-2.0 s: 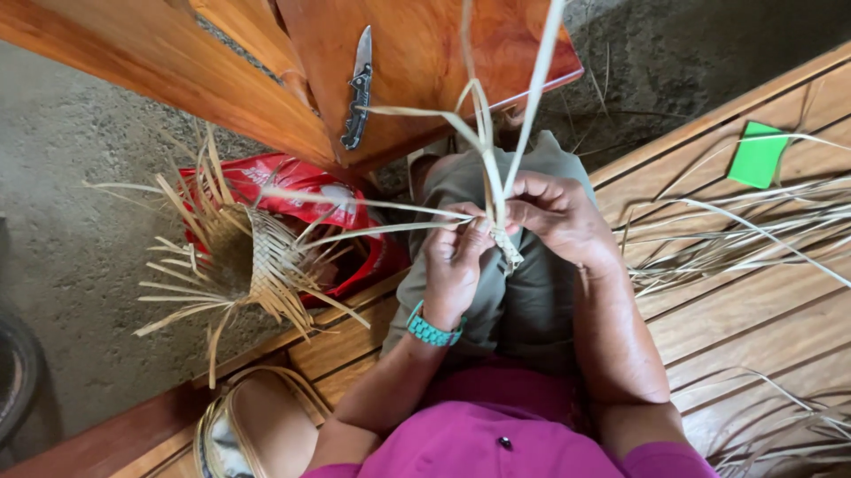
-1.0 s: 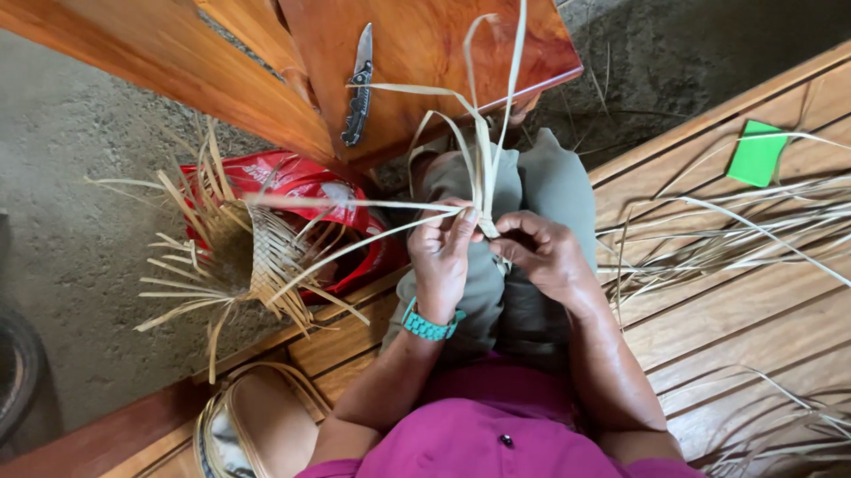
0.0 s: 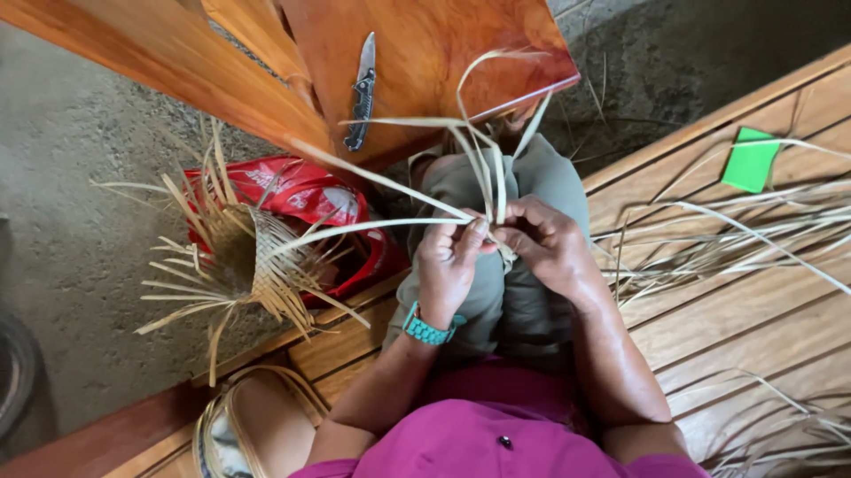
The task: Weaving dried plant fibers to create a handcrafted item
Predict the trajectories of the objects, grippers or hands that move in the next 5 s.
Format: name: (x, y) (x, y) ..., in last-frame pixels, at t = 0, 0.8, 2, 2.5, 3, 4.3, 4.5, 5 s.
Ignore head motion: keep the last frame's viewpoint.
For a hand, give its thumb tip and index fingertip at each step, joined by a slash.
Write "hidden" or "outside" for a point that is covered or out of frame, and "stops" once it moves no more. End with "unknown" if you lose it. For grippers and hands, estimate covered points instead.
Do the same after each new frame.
small braid of dried fiber strips with loose ends: (493, 232) (507, 230) (513, 233) (517, 227) stops
left hand: (482, 221)/(485, 217) (488, 222)/(494, 220) (498, 229)/(499, 227) (519, 230)/(514, 224) (509, 220)/(509, 221) (506, 219)/(500, 190) (511, 224)/(491, 189) (506, 224)/(504, 216)
right hand: (492, 236)/(494, 223) (522, 226)/(520, 222) (517, 218)/(513, 217) (519, 205)/(518, 205) (515, 229)/(521, 221) (523, 218)/(517, 219) stops

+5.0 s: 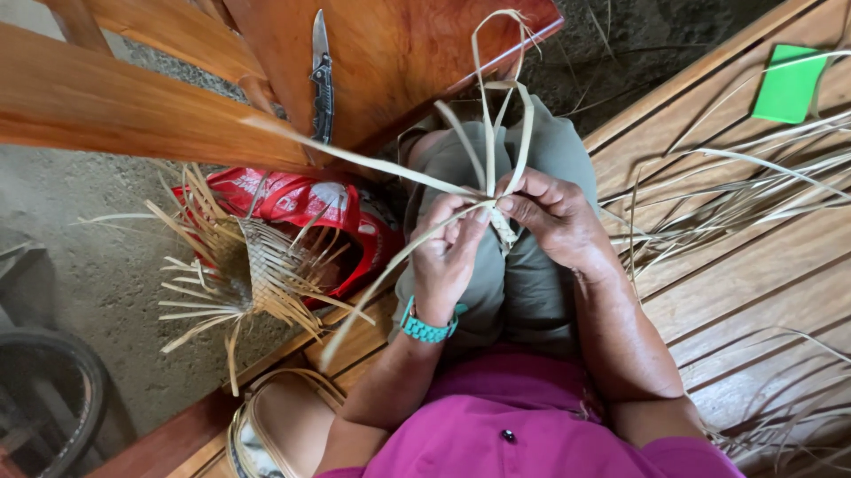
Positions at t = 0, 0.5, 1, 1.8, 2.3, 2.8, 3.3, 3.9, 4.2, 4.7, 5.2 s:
small braid of dried fiber strips with loose ends: (492, 210) (487, 215) (489, 216) (481, 216) (476, 219) (470, 189) (479, 151) (485, 163) (517, 158) (525, 159) (524, 159)
left hand: (482, 212)/(480, 202) (481, 210)/(480, 201) (475, 210)/(476, 208) (474, 211)/(475, 208) (466, 211)/(469, 207) (457, 186)/(461, 182) (470, 154)/(471, 152) (484, 168)/(484, 161) (515, 161)/(516, 158) (508, 146)/(513, 139) (512, 167)/(510, 158)
right hand: (501, 204)/(496, 205) (493, 208)/(495, 211) (496, 209)/(491, 208) (504, 245)/(496, 231) (497, 245)/(496, 239) (484, 218)/(494, 204) (476, 176)/(491, 175) (497, 174)/(501, 156) (520, 159)/(525, 161) (535, 151)/(530, 151) (533, 149)/(530, 151)

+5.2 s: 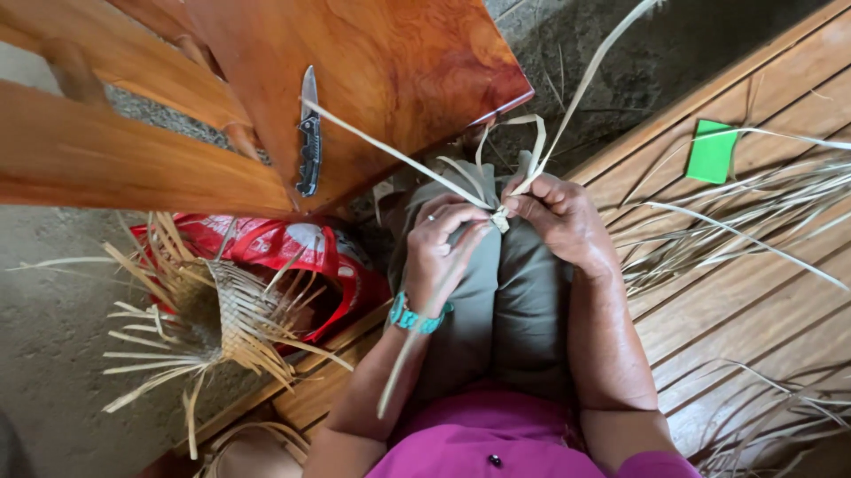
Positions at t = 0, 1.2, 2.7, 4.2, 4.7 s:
small braid of dried fiber strips with loose ends: (499, 215) (489, 213) stops
right hand: (507, 206)/(503, 208) (500, 211)/(496, 214) (488, 217)/(492, 218) (487, 211)/(489, 213) (482, 205)/(499, 224)

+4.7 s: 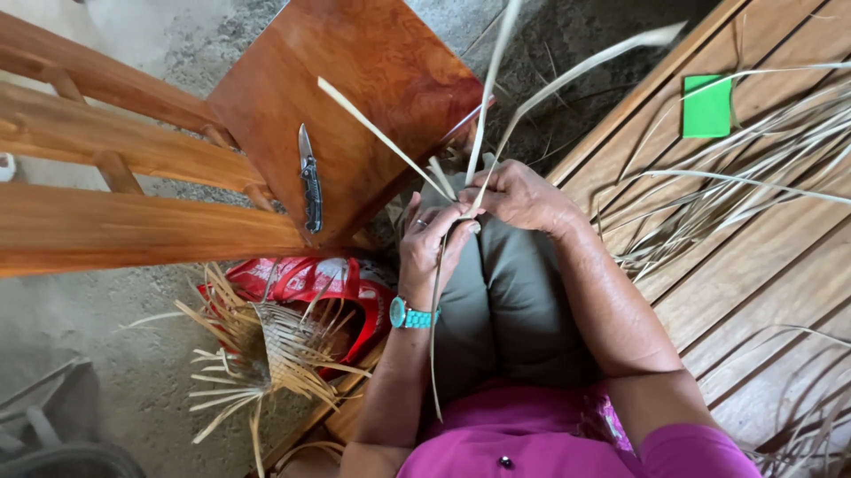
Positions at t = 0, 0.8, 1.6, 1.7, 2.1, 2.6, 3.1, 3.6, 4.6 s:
small braid of dried fiber strips with loose ends: (469, 214) (458, 213) (441, 212) (442, 215) (418, 228) (452, 214) (451, 216) (440, 214) (456, 212)
left hand: (477, 225)/(472, 210) (460, 217)/(464, 215) (435, 212)/(457, 226) (438, 212)/(463, 225) (445, 216)/(445, 214) (445, 214)/(453, 211) (437, 215)/(447, 213) (433, 218)/(437, 218) (467, 218)/(459, 210)
right hand: (463, 204)/(483, 219) (460, 200)/(465, 205) (406, 167)/(397, 175) (415, 144)/(410, 154) (399, 210)/(385, 215) (448, 195)/(454, 207) (449, 199)/(444, 198) (443, 233)/(444, 223) (456, 203)/(455, 203)

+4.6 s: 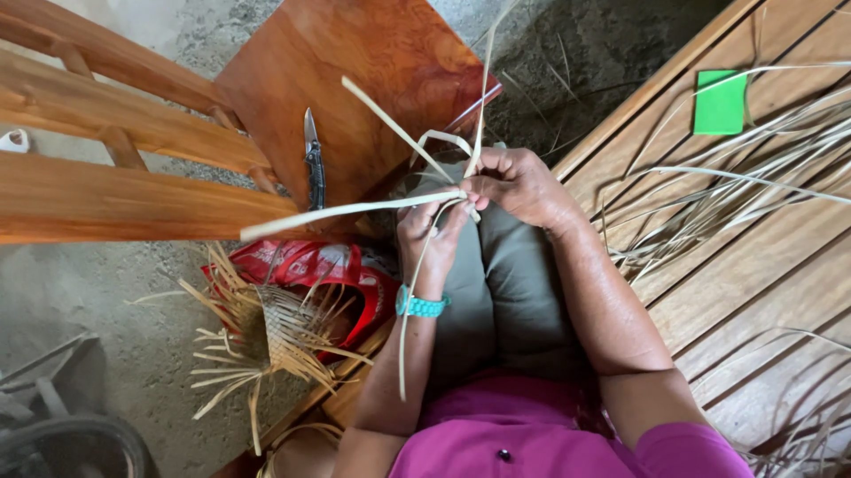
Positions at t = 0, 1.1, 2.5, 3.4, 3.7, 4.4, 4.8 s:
small braid of dried fiber strips with loose ends: (464, 197) (457, 195) (469, 198) (470, 195) (464, 197) (452, 203) (447, 203)
left hand: (474, 203)/(467, 194) (453, 194)/(454, 191) (470, 199)/(472, 199) (468, 202)/(469, 200) (466, 202)/(462, 199) (446, 206)/(446, 196) (429, 195)/(439, 200)
right hand: (464, 189)/(463, 188) (466, 185)/(463, 185) (474, 187)/(468, 186) (475, 188)/(470, 183) (471, 195)/(465, 184) (455, 216)/(445, 216) (445, 220)/(442, 218)

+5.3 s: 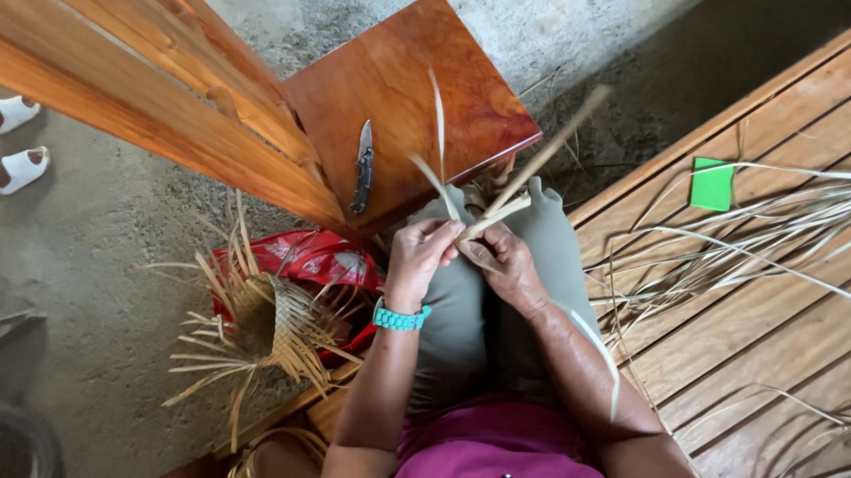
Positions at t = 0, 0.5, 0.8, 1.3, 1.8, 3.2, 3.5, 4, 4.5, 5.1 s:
small braid of dried fiber strips with loose ends: (467, 234) (464, 237) (464, 233) (460, 232) (457, 240) (456, 249) (451, 239) (452, 257) (453, 262) (447, 264)
left hand: (459, 226)/(459, 227) (458, 226)/(459, 218) (460, 230)/(458, 222) (447, 233)/(449, 229) (451, 242)/(449, 231) (454, 253)/(449, 250) (448, 250)/(450, 245) (441, 255)/(450, 246) (445, 258)/(447, 255) (443, 268)/(438, 261)
right hand: (464, 246)/(464, 245) (462, 250)/(471, 227) (456, 255)/(465, 232) (454, 242)/(458, 242) (461, 259)/(456, 253) (466, 242)/(464, 253) (452, 248)/(453, 253) (455, 253)/(457, 252) (455, 251)/(448, 247) (440, 255)/(438, 249)

